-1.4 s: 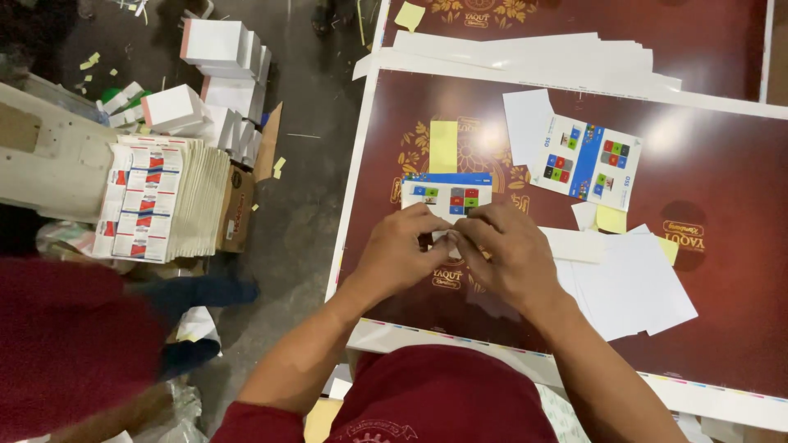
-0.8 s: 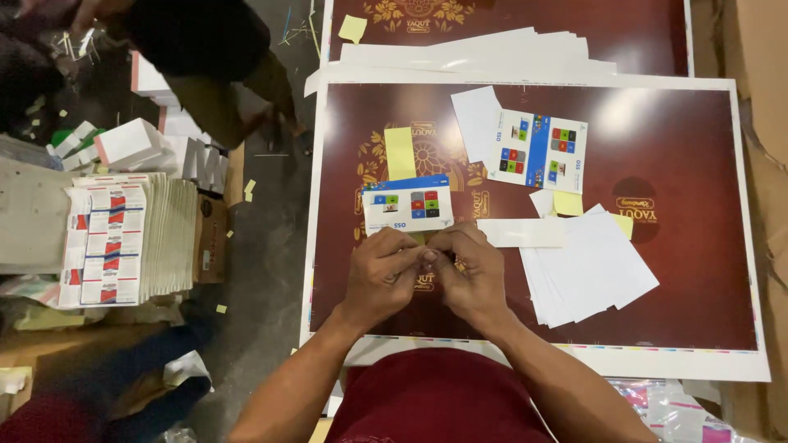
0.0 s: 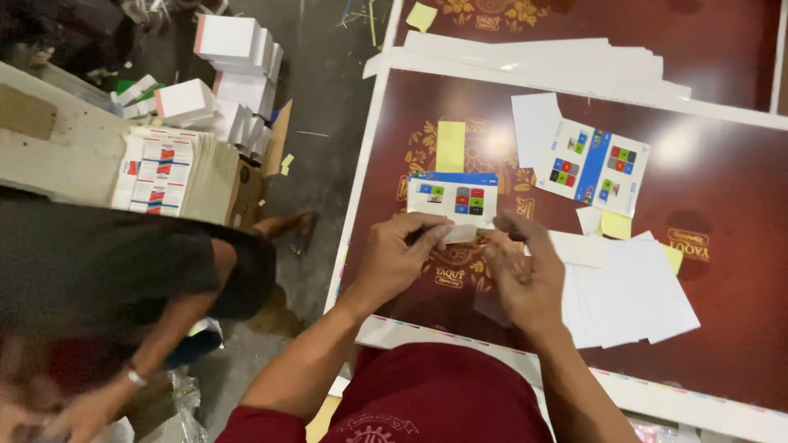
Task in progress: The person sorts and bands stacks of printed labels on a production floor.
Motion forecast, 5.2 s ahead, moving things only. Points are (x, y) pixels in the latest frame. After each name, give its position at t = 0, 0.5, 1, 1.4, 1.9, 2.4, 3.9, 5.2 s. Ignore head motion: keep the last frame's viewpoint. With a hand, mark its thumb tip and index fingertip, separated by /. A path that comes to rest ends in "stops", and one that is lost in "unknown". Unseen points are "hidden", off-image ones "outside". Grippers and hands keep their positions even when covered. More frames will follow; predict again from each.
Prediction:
long yellow adhesive paper strip: (456, 234) (449, 230) (454, 218) (458, 219) (445, 223) (447, 230) (444, 230) (451, 228)
left hand: (445, 228)/(448, 221) (425, 230)/(421, 220) (430, 230)/(426, 222) (430, 223)/(433, 221) (421, 227)/(429, 228) (425, 231)/(431, 232) (428, 235)/(434, 237) (430, 221)/(427, 216)
right hand: (500, 243)/(509, 220) (552, 241)/(553, 243) (455, 229)/(459, 212) (448, 223)/(446, 215) (437, 227)/(440, 217) (436, 234)/(438, 225) (441, 236)/(442, 226) (460, 288)/(457, 274)

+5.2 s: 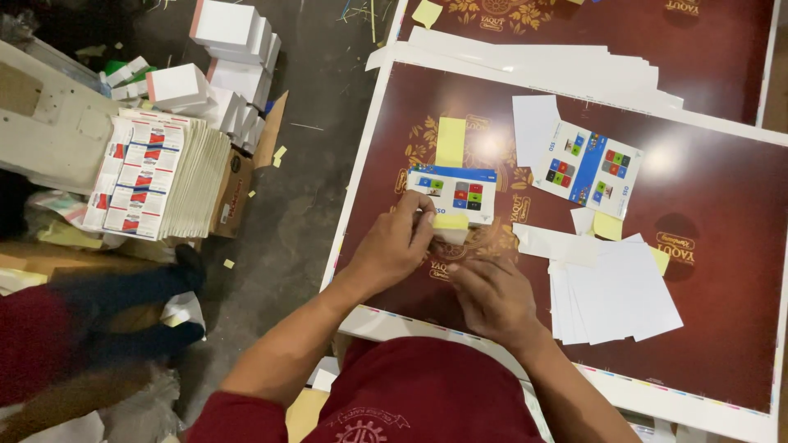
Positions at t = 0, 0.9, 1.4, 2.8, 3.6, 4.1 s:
long yellow adhesive paper strip: (449, 224) (456, 233) (456, 235) (439, 242) (444, 239) (436, 235)
small yellow backing paper scrap: hidden (460, 252) (519, 258) (511, 255) stops
left hand: (431, 215)/(428, 210) (446, 250)/(446, 233) (448, 246)/(445, 221) (409, 224)/(428, 169) (427, 236)/(425, 216) (425, 220)/(429, 212)
right hand: (457, 283)/(455, 268) (465, 252)/(467, 245) (548, 245)/(544, 219) (476, 241)/(463, 187) (455, 133)/(449, 106) (454, 173)/(457, 171)

